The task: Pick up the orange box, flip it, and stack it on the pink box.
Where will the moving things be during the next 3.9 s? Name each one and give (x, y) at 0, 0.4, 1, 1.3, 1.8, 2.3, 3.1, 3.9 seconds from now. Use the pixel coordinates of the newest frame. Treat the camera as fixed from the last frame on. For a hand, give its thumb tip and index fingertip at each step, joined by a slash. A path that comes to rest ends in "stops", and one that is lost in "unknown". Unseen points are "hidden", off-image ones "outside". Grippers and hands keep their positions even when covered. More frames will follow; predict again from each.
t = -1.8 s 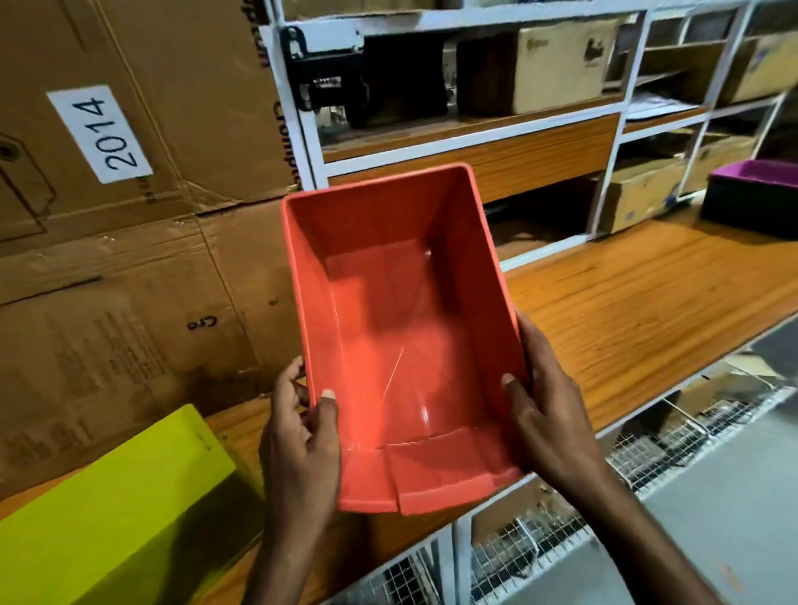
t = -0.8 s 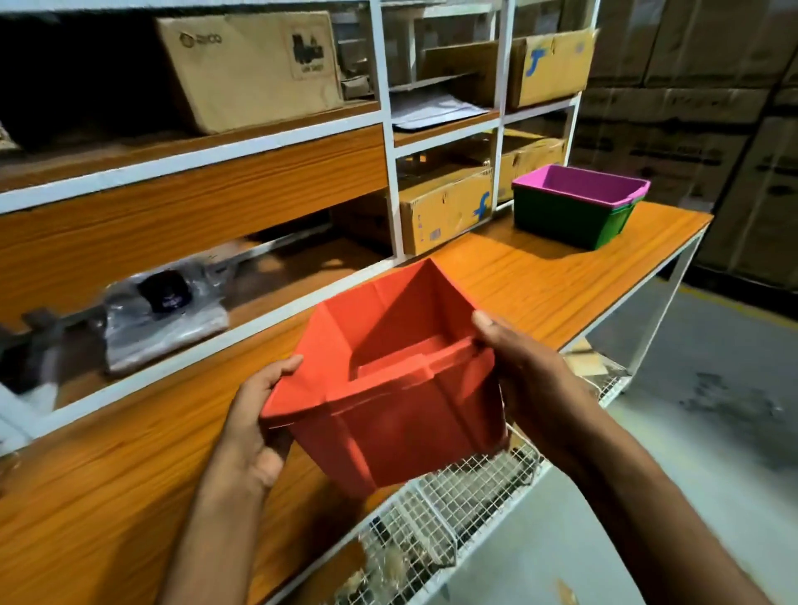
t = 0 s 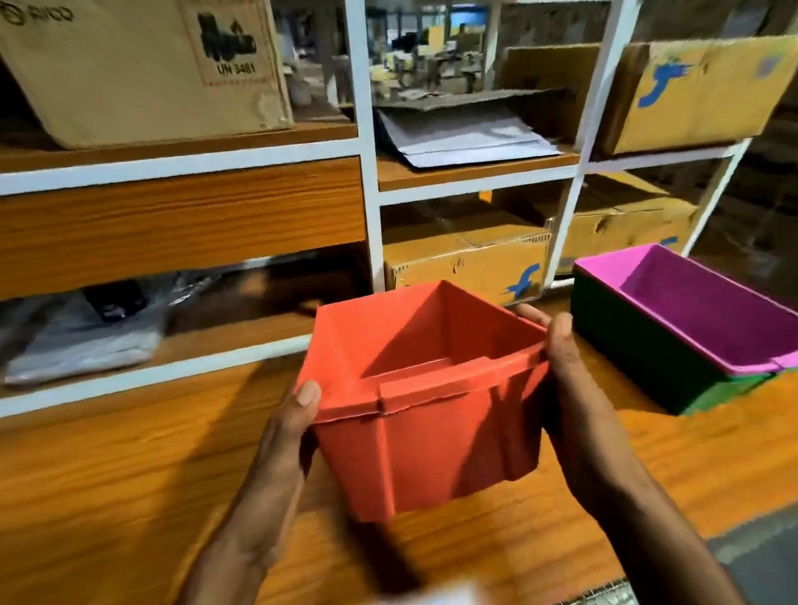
orange plastic box: (426, 397) (527, 346) outside outside outside outside outside outside
left hand: (330, 391)/(349, 367) (410, 428)/(407, 396) (696, 421)/(658, 374) outside outside/(780, 242) (742, 263)/(720, 234) (716, 296)/(683, 280) (699, 325)/(663, 309)
right hand: (534, 308)/(501, 311) (587, 385)/(554, 308) (793, 365)/(770, 317) outside/(797, 284) outside outside/(772, 228) outside/(768, 259) (794, 301)/(758, 284)

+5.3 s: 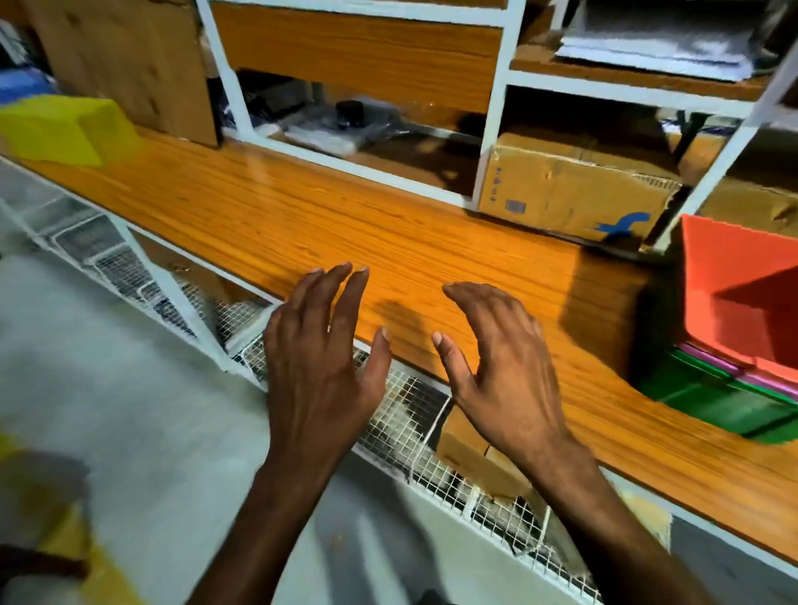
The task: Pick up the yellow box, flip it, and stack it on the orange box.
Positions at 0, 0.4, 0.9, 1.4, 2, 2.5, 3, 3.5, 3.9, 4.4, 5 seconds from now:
yellow plastic box: (69, 130) (69, 130) (69, 130) (69, 130) (69, 130) (69, 130) (71, 127) (95, 138) (71, 92) (69, 91) (56, 64)
left hand: (379, 331)/(356, 275) (207, 324)/(184, 292) (83, 228)/(49, 205) outside outside outside (3, 106)/(14, 108) (48, 98)/(63, 99) (3, 60)/(9, 63) (0, 51)/(32, 65) outside/(13, 42)
right hand: (441, 334)/(451, 290) (254, 318)/(266, 288) (118, 219)/(127, 202) outside outside outside (9, 110)/(36, 114) (38, 110)/(68, 110) (13, 81)/(37, 72) outside/(23, 51) outside/(5, 29)

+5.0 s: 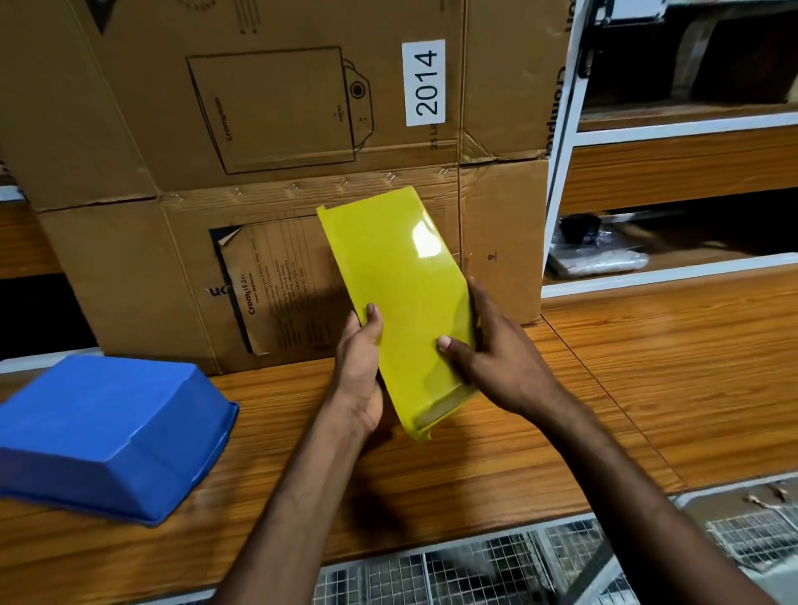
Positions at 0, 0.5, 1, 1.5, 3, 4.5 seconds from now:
yellow plastic box: (405, 306) (417, 340) (384, 323) (407, 315) (454, 351) outside
left hand: (378, 305)/(384, 297) (433, 296)/(403, 299) (341, 344)/(289, 336) (326, 354)/(307, 343) (378, 358)/(382, 336) outside
right hand: (440, 334)/(469, 271) (428, 397)/(446, 315) (468, 359)/(474, 313) (479, 344)/(497, 342) (535, 375)/(519, 315) outside

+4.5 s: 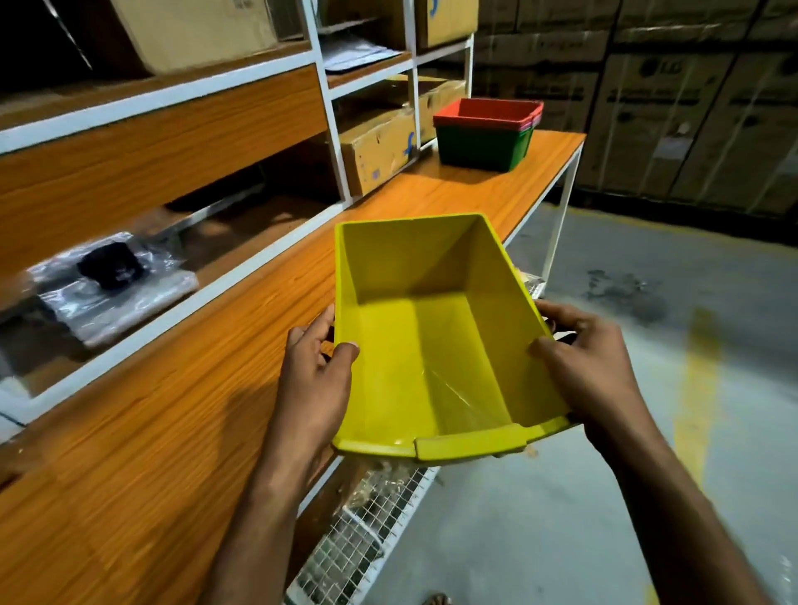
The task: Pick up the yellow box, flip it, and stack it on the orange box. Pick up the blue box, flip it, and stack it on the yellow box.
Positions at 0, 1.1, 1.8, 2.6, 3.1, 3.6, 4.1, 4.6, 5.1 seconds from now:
yellow plastic box: (443, 339) (563, 92) (514, 59) (505, 90) (497, 106) (507, 99) (507, 99) hidden hidden
left hand: (352, 333)/(340, 293) (549, 102)/(539, 80) (508, 23)/(507, 29) (492, 88)/(481, 87) (488, 111)/(472, 112) (517, 91)/(507, 83) (560, 106)/(547, 94) (592, 160)/(575, 164) (505, 234)/(489, 234)
right hand: (543, 343)/(523, 296) (607, 94)/(602, 77) (537, 65)/(530, 60) (525, 77)/(509, 74) (521, 97)/(506, 91) (537, 85)/(529, 83) (564, 108)/(547, 100) (582, 153)/(555, 154) (486, 221)/(455, 214)

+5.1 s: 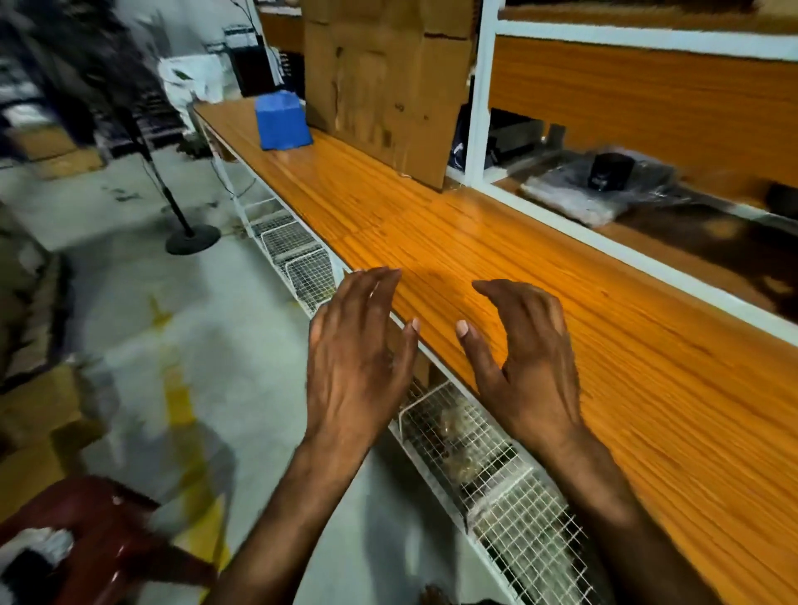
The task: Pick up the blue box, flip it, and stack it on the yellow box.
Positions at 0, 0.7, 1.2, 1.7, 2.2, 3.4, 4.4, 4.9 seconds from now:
blue plastic box: (283, 121) (283, 121) (283, 121) (283, 121) (275, 121) (287, 92) (301, 102) (308, 81)
left hand: (414, 319)/(391, 275) (263, 177)/(244, 140) (204, 145)/(195, 124) (213, 94)/(203, 73) (232, 91)/(226, 80) (218, 61)/(223, 55) (241, 65)/(248, 71) (240, 63)/(249, 60)
right hand: (468, 325)/(482, 289) (289, 181)/(301, 153) (229, 145)/(243, 127) (240, 98)/(249, 80) (250, 92)/(261, 83) (249, 73)/(262, 64) (242, 60)/(257, 59) (225, 58)/(254, 52)

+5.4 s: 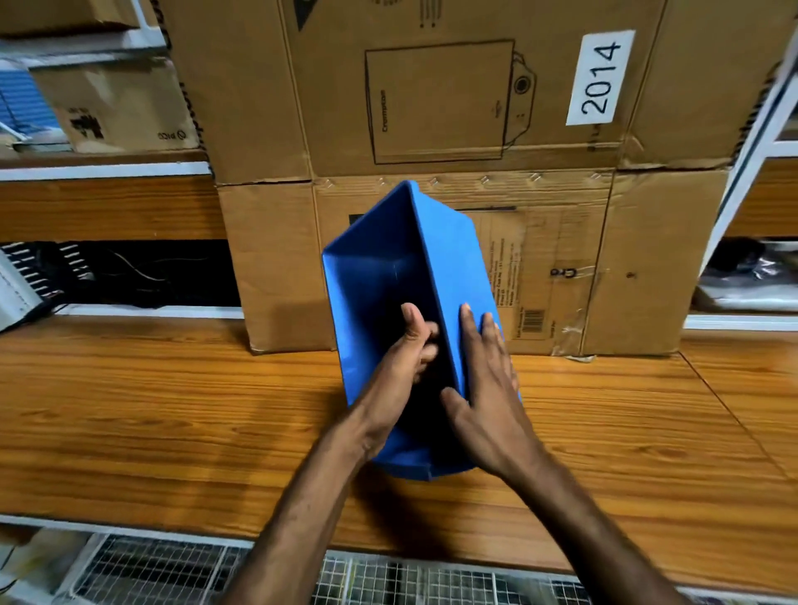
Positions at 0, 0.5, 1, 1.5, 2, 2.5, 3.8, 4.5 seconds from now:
blue plastic box: (418, 327) (470, 325) (502, 291) (481, 361) (505, 405) (656, 413) outside hidden
left hand: (417, 309)/(456, 352) (408, 349)/(380, 339) (428, 352)/(413, 342) (441, 289)/(439, 295) (423, 320)/(421, 324) (544, 381)/(553, 372) outside unknown
right hand: (446, 396)/(462, 309) (552, 361)/(553, 329) (556, 343)/(574, 333) (541, 367)/(534, 369) (581, 378)/(577, 379) (777, 441)/(756, 395) unknown

